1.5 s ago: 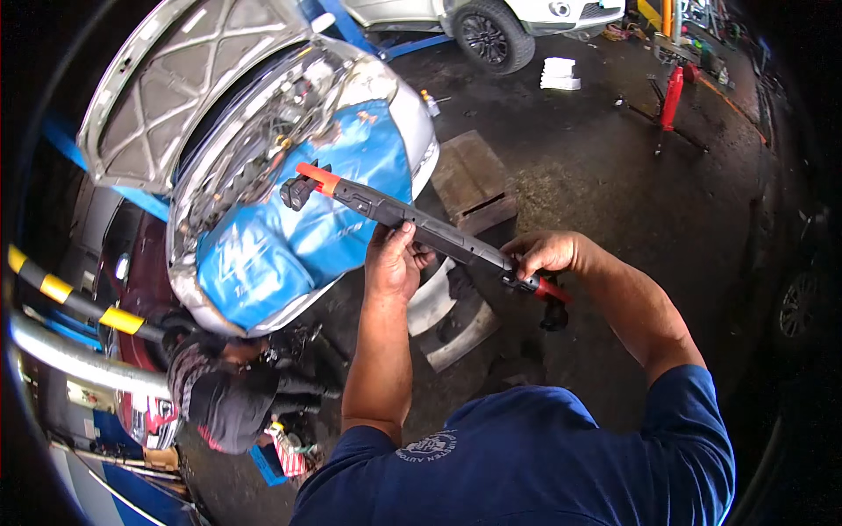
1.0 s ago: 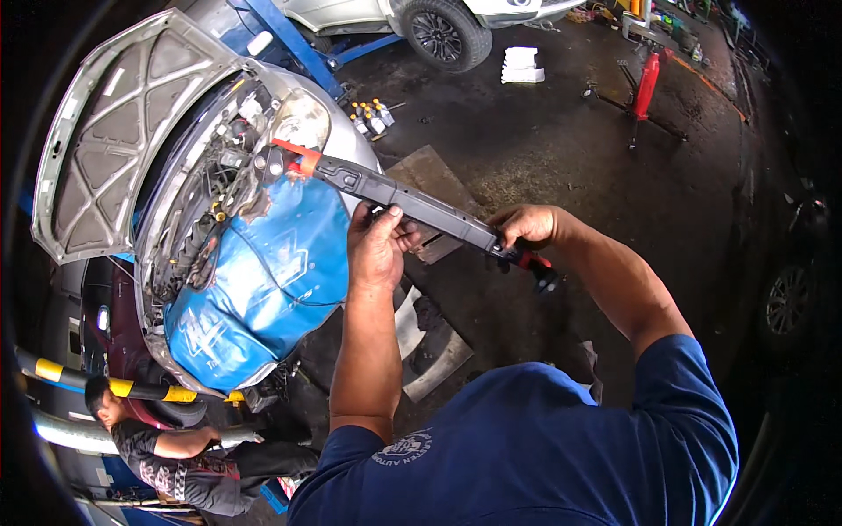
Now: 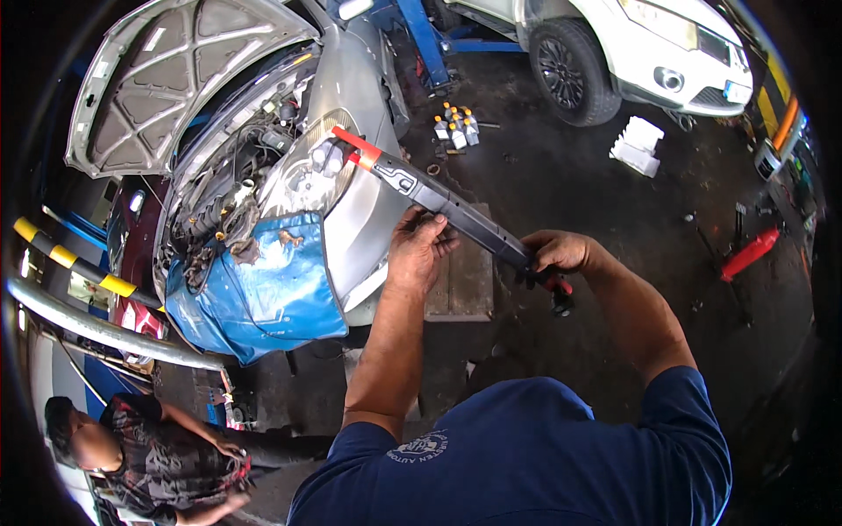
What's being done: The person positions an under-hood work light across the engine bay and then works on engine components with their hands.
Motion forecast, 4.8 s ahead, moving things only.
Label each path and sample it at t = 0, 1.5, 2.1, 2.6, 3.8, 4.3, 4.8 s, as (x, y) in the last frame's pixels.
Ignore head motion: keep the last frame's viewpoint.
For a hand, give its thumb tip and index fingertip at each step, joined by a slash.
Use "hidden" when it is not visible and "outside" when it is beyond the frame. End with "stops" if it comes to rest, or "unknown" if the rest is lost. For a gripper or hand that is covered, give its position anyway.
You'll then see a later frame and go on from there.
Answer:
black LED work light bar with red ends: (450, 208) (470, 88) (427, 83) (346, 76) (280, 72) (265, 89) (243, 90)
left hand: (438, 212)/(435, 201) (463, 75)/(462, 63) (414, 91)/(409, 85) (331, 123)/(325, 115) (253, 109)/(258, 105) (246, 134)/(250, 131) (223, 140)/(230, 136)
right hand: (536, 266)/(513, 259) (533, 123)/(507, 120) (479, 109)/(454, 99) (391, 97)/(375, 85) (317, 37)/(295, 40) (295, 47)/(273, 53) (264, 51)/(252, 55)

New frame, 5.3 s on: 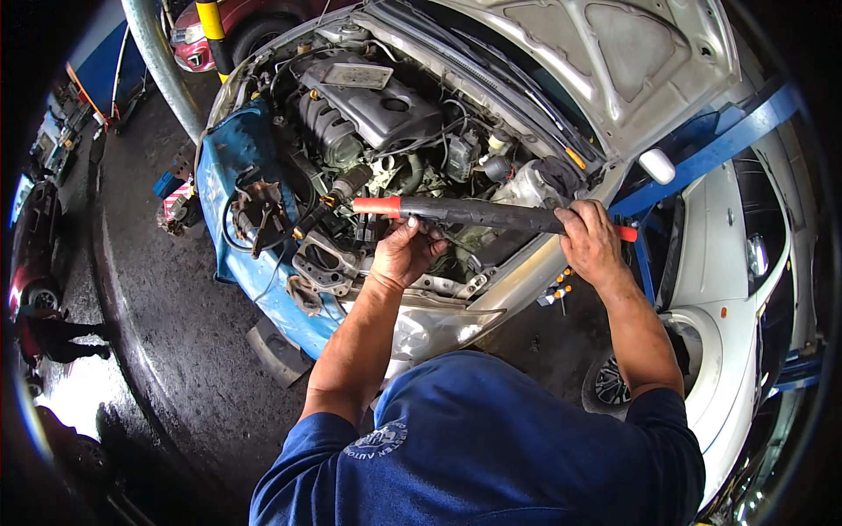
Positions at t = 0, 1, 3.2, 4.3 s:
black LED work light bar with red ends: (487, 214) (479, 203) (476, 185) (481, 191)
left hand: (412, 218)/(418, 214) (437, 214)/(437, 182) (404, 161)/(425, 151) (419, 164)/(429, 163)
right hand: (570, 229)/(563, 208) (559, 212)/(558, 192) (585, 243)/(580, 219) (591, 247)/(593, 222)

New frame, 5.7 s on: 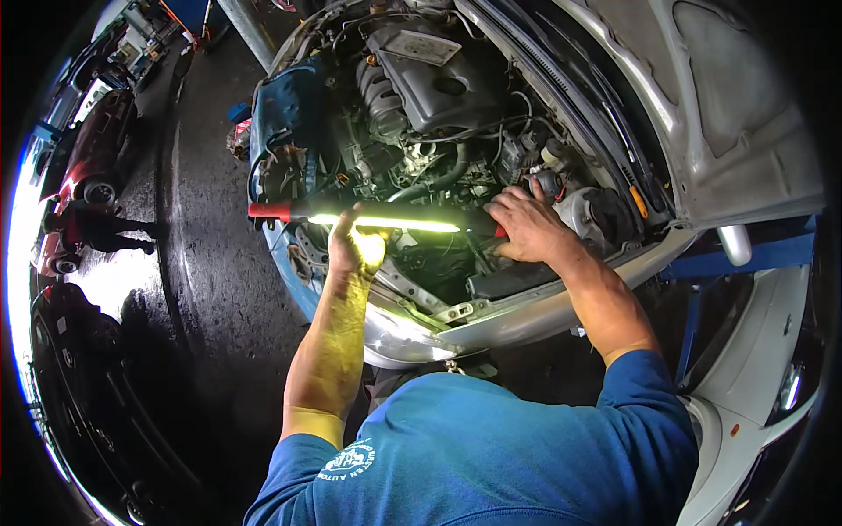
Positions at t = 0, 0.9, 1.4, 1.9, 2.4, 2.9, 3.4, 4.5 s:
black LED work light bar with red ends: (382, 218) (380, 201) (424, 198) (426, 216) (428, 229) (427, 233) (424, 240) (461, 228)
left hand: (358, 199)/(364, 199) (335, 169)/(350, 166) (378, 157)/(394, 155) (322, 153)/(364, 143) (314, 150)/(338, 142) (330, 167)/(340, 163) (317, 155)/(332, 167) (347, 173)/(353, 175)
right hand: (499, 238)/(495, 207) (517, 265)/(486, 210) (547, 278)/(555, 239) (521, 320)/(522, 287) (527, 320)/(528, 283) (523, 323)/(529, 290) (528, 323)/(536, 285) (590, 306)/(598, 266)

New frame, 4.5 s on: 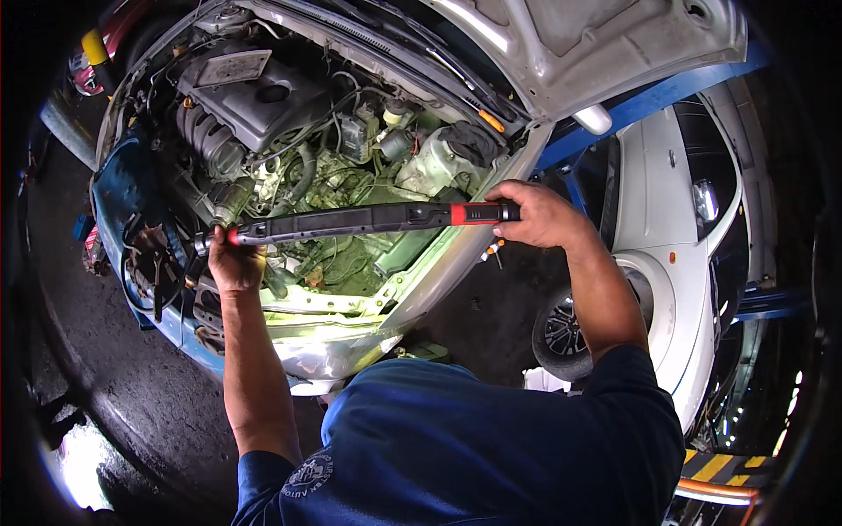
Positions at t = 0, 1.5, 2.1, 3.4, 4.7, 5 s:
left hand: (216, 225)/(222, 224) (220, 218)/(233, 215) (222, 230)/(228, 219) (286, 243)/(282, 228) (260, 255)/(264, 231) (259, 263)/(268, 226)
right hand: (503, 229)/(492, 192) (510, 223)/(504, 197) (516, 215)/(508, 186) (476, 221)/(467, 189) (472, 217)/(463, 186) (482, 212)/(471, 174)

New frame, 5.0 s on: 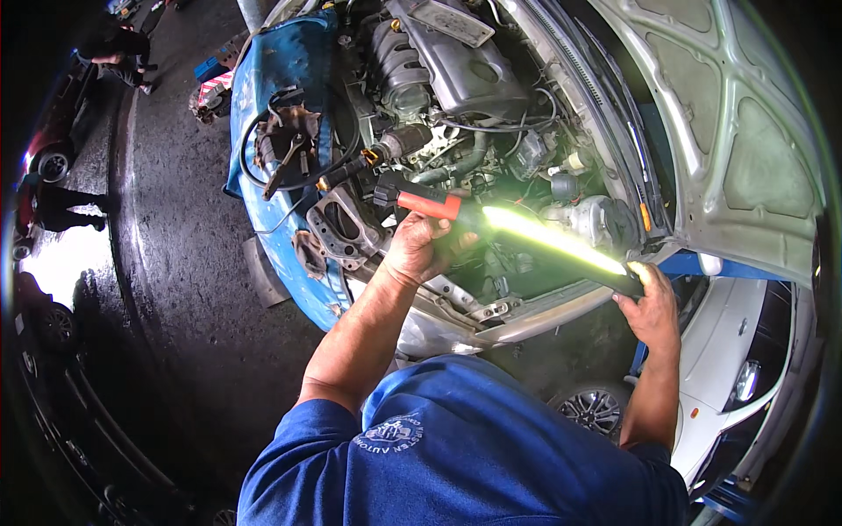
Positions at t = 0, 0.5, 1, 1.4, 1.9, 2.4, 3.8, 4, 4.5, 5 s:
black LED work light bar with red ends: (533, 235) (520, 244) (514, 245) (502, 224) (465, 185) (390, 87) (391, 92) (388, 88) (377, 98) (377, 98)
left hand: (444, 222)/(463, 193) (450, 224)/(458, 189) (449, 216)/(452, 189) (467, 229)/(459, 226) (416, 203)/(412, 180) (365, 117)/(349, 107) (362, 117)/(337, 96) (347, 116)/(344, 110) (449, 307)/(440, 273) (370, 256)/(352, 227)
right hand: (623, 296)/(635, 262) (611, 315)/(614, 291) (591, 337)/(588, 295) (588, 296)/(587, 264) (556, 203)/(547, 165) (535, 252)/(539, 216) (531, 280)/(535, 248) (527, 274)/(531, 244) (464, 306)/(456, 286) (474, 283)/(471, 276)

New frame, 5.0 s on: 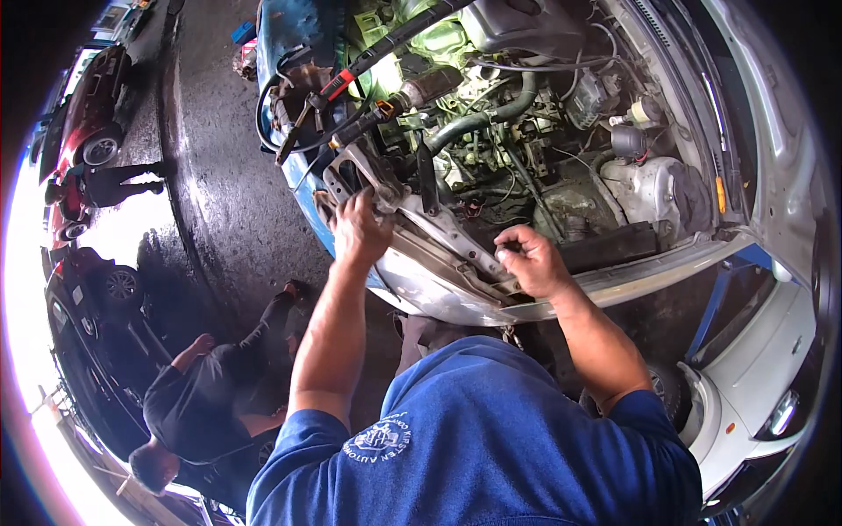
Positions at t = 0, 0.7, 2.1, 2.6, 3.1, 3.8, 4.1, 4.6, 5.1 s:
metal engine mount bracket: (358, 181) (423, 195) (493, 145) (487, 160) (479, 173) stops
left hand: (390, 214)/(370, 184) (445, 232)/(440, 178) (477, 118)/(474, 112) (476, 140)/(470, 139) (464, 154)/(459, 156) (460, 168)/(465, 163) (460, 164)/(456, 167) (457, 163)/(457, 161) (463, 164)/(460, 163)
right hand: (500, 252)/(497, 243) (578, 230)/(568, 231) (575, 168)/(588, 175) (582, 190)/(593, 188) (578, 200)/(591, 196) (582, 201)/(593, 196) (582, 198)/(591, 192) (583, 201)/(591, 194) (591, 197)/(585, 189)

